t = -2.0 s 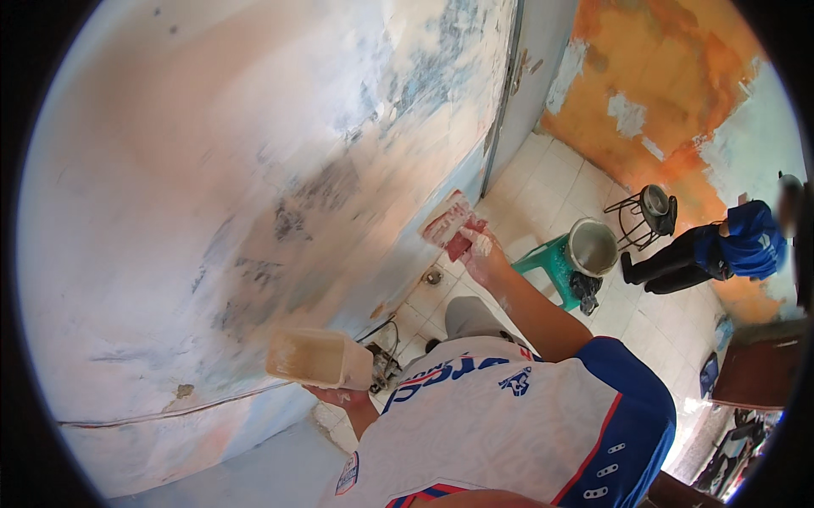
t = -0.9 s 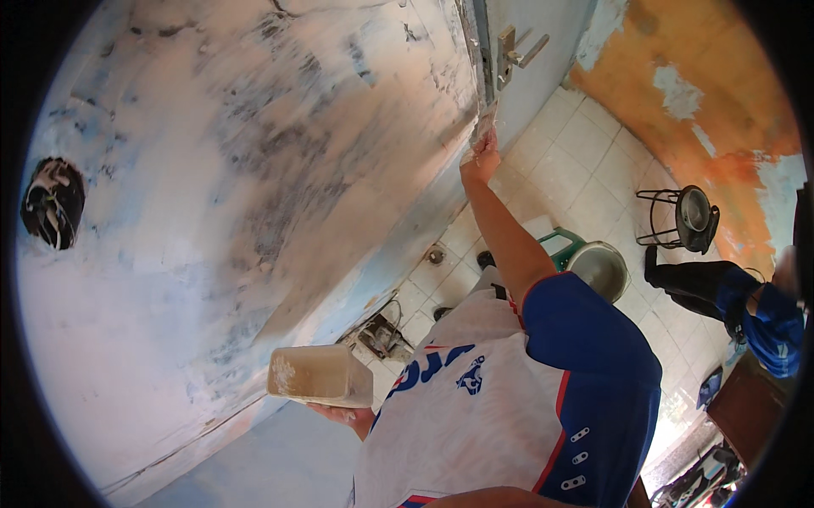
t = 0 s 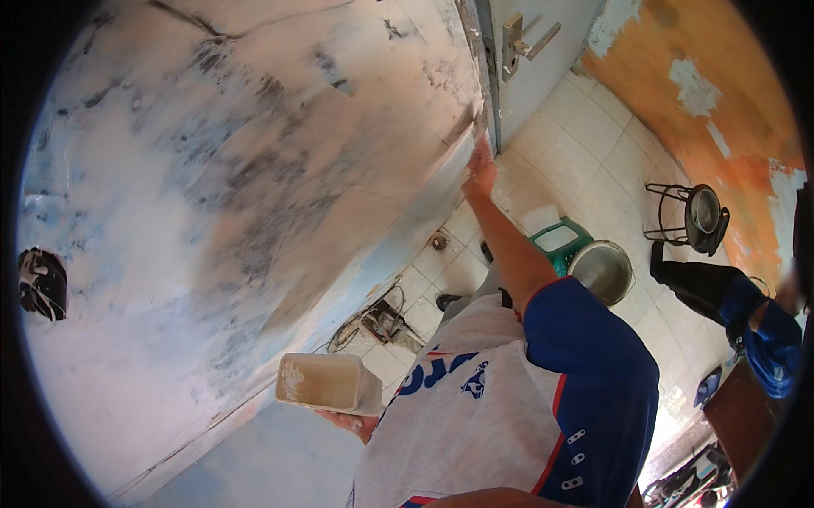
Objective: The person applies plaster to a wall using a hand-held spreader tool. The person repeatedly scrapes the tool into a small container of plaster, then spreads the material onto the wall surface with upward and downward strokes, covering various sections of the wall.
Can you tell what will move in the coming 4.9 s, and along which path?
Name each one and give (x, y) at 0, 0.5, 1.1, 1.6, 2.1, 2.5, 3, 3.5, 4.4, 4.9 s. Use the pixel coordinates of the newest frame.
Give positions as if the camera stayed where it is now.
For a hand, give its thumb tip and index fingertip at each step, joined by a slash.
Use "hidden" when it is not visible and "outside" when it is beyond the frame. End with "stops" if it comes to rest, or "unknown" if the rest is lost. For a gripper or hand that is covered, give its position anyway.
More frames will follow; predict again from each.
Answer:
cream plastic plaster tub: (327, 384) (336, 377) (347, 377) (344, 369) (350, 369) (349, 369) (355, 359) (367, 372) (365, 353) (361, 353)
red plaster spreader: (481, 131) (496, 128) (490, 121) (502, 129) (497, 122) (496, 126) (484, 121) (469, 139) (456, 122) (457, 118)
left hand: (325, 411)/(318, 385) (333, 402)/(327, 376) (338, 397)/(335, 369) (333, 396)/(334, 367) (336, 393)/(339, 366) (335, 392)/(339, 366) (340, 383)/(344, 356) (354, 398)/(357, 371) (356, 380)/(356, 352) (351, 380)/(356, 349)
right hand: (475, 148)/(481, 134) (500, 140)/(503, 120) (494, 137)/(493, 122) (510, 140)/(508, 126) (496, 141)/(499, 125) (488, 144)/(493, 127) (479, 142)/(478, 131) (474, 160)/(472, 147) (465, 151)/(459, 128) (474, 146)/(465, 124)

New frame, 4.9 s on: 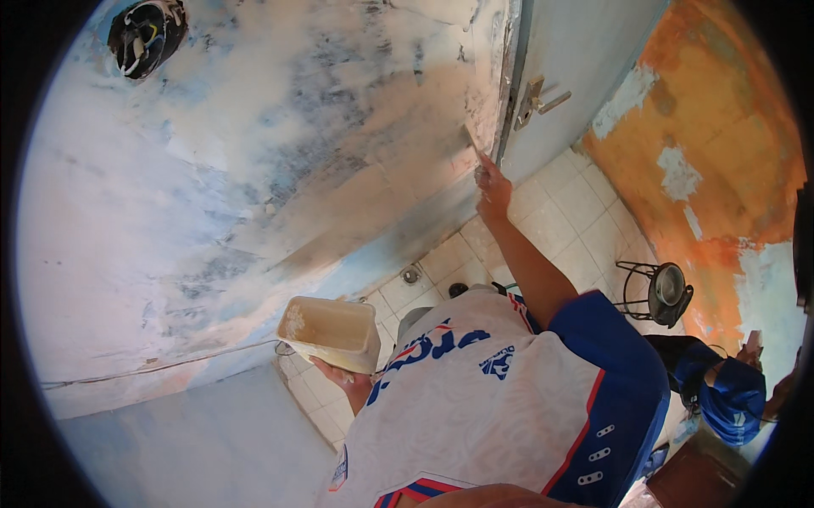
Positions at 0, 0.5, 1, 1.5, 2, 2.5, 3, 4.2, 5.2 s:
cream plastic plaster tub: (328, 334) (323, 339) (313, 366) (300, 381) (301, 373) (317, 341) (333, 317) (340, 314) (346, 330)
red plaster spreader: (477, 149) (499, 136) (520, 119) (532, 108) (532, 112) (511, 116) (495, 114) (510, 120) (494, 123)
left hand: (311, 357)/(324, 329) (306, 359)/(317, 333) (302, 386)/(311, 363) (283, 404)/(292, 379) (280, 393)/(293, 371) (308, 363)/(312, 342) (315, 339)/(327, 317) (313, 335)/(331, 309) (319, 352)/(333, 328)
right hand: (483, 176)/(482, 155) (501, 158)/(506, 142) (512, 134)/(520, 116) (517, 126)/(527, 105) (518, 131)/(525, 112) (496, 143)/(504, 126) (485, 141)/(492, 118) (505, 137)/(511, 118) (486, 145)/(490, 132)

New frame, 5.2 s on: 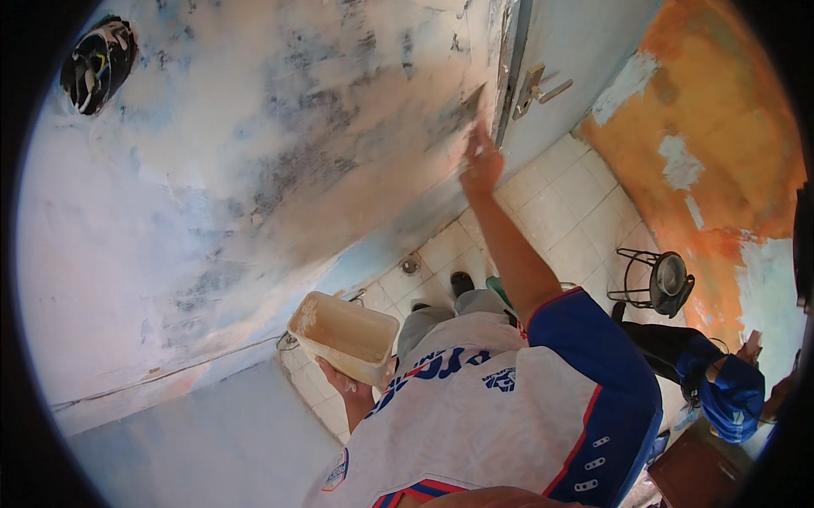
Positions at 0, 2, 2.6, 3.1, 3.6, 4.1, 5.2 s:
cream plastic plaster tub: (343, 337) hidden hidden hidden hidden (302, 375) hidden
red plaster spreader: (482, 117) (263, 462) (278, 464) (285, 464) (309, 407) (449, 225) (459, 128)
right hand: (474, 141)/(478, 126) (279, 464)/(261, 459) (287, 468)/(272, 461) (291, 469)/(288, 463) (322, 410)/(310, 390) (452, 233)/(451, 219) (450, 152)/(459, 124)

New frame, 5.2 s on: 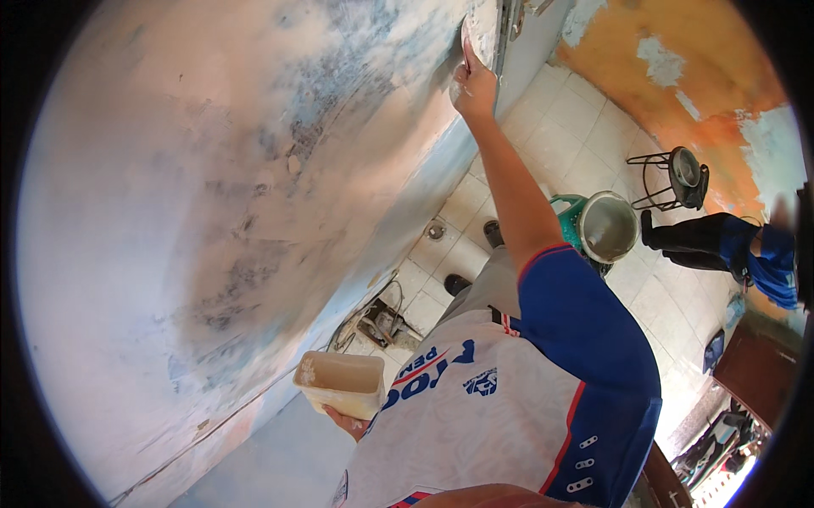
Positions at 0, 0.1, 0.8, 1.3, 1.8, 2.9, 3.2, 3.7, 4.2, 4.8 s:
cream plastic plaster tub: hidden hidden hidden hidden (340, 380) (345, 384) (352, 390) (370, 367) (386, 356) (392, 344)
red plaster spreader: (467, 46) (469, 54) (459, 48) (502, 67) (502, 56) (472, 117) (467, 111) (479, 82) (492, 30) (485, 9)
right hand: (464, 70)/(465, 42) (479, 75)/(477, 46) (463, 77)/(463, 51) (485, 81)/(494, 56) (487, 74)/(498, 48) (484, 110)/(482, 109) (480, 100)/(477, 100) (495, 72)/(490, 80) (520, 32)/(512, 35) (517, 5)/(507, 7)

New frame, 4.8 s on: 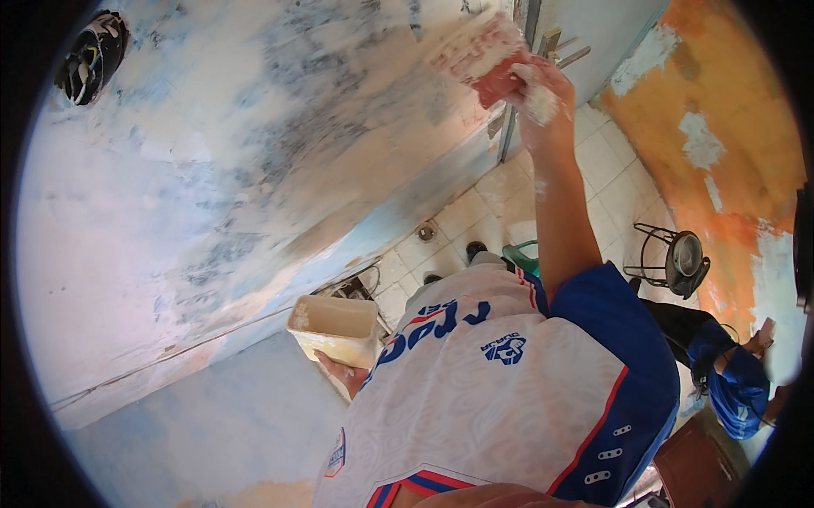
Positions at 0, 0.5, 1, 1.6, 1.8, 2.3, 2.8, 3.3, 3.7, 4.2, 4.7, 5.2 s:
cream plastic plaster tub: (333, 330) (332, 325) (324, 331) (319, 342) (316, 343) (320, 348) (321, 348) (316, 345) (318, 345) (320, 339) (321, 329) (334, 326)
red plaster spreader: (485, 60) (470, 71) (483, 42) (501, 30) (488, 133) (479, 118) (465, 122) (460, 111) (463, 134) (480, 126) (500, 82) (494, 62)
left hand: (314, 355)/(327, 330) (313, 350)/(325, 326) (306, 354)/(319, 331) (303, 363)/(315, 343) (300, 364)/(311, 344) (303, 368)/(314, 349) (303, 367)/(316, 349) (296, 362)/(308, 341) (299, 365)/(310, 345) (301, 360)/(312, 340) (302, 350)/(315, 328) (314, 348)/(327, 325)
right hand: (520, 63)/(511, 62) (487, 60)/(478, 65) (496, 31)/(496, 36) (520, 39)/(521, 36) (506, 110)/(499, 112) (486, 96)/(486, 103) (483, 97)/(476, 103) (477, 91)/(473, 101) (484, 108)/(470, 115) (503, 108)/(493, 112) (531, 80)/(521, 86) (528, 62)/(519, 65)

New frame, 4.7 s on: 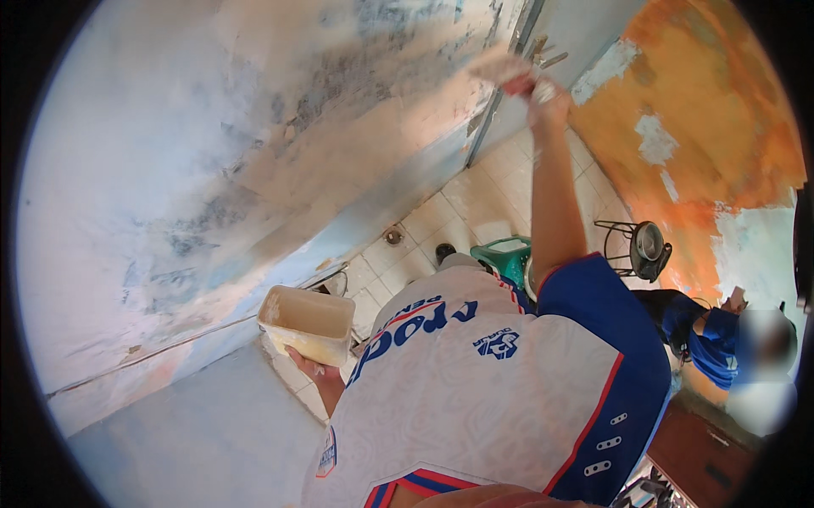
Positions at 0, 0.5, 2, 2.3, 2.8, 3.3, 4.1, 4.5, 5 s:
cream plastic plaster tub: (307, 324) (323, 317) (329, 287) (329, 290) (335, 291) (328, 305) (339, 294) (326, 292) (290, 347)
red plaster spreader: (505, 72) (500, 56) (454, 119) (475, 64) (442, 100) (425, 132) (427, 115) (434, 135) (298, 300)
left hand: (287, 347)/(298, 324) (304, 342)/(314, 318) (308, 316)/(317, 291) (311, 320)/(318, 293) (315, 321)/(323, 296) (317, 335)/(320, 311) (318, 322)/(323, 300) (306, 325)/(311, 298) (271, 382)/(267, 351)
right hand: (532, 72)/(522, 77) (530, 58)/(521, 60) (462, 109)/(458, 111) (504, 68)/(496, 72) (463, 85)/(455, 94) (438, 119)/(436, 119) (445, 97)/(437, 101) (471, 125)/(462, 118) (307, 284)/(296, 265)

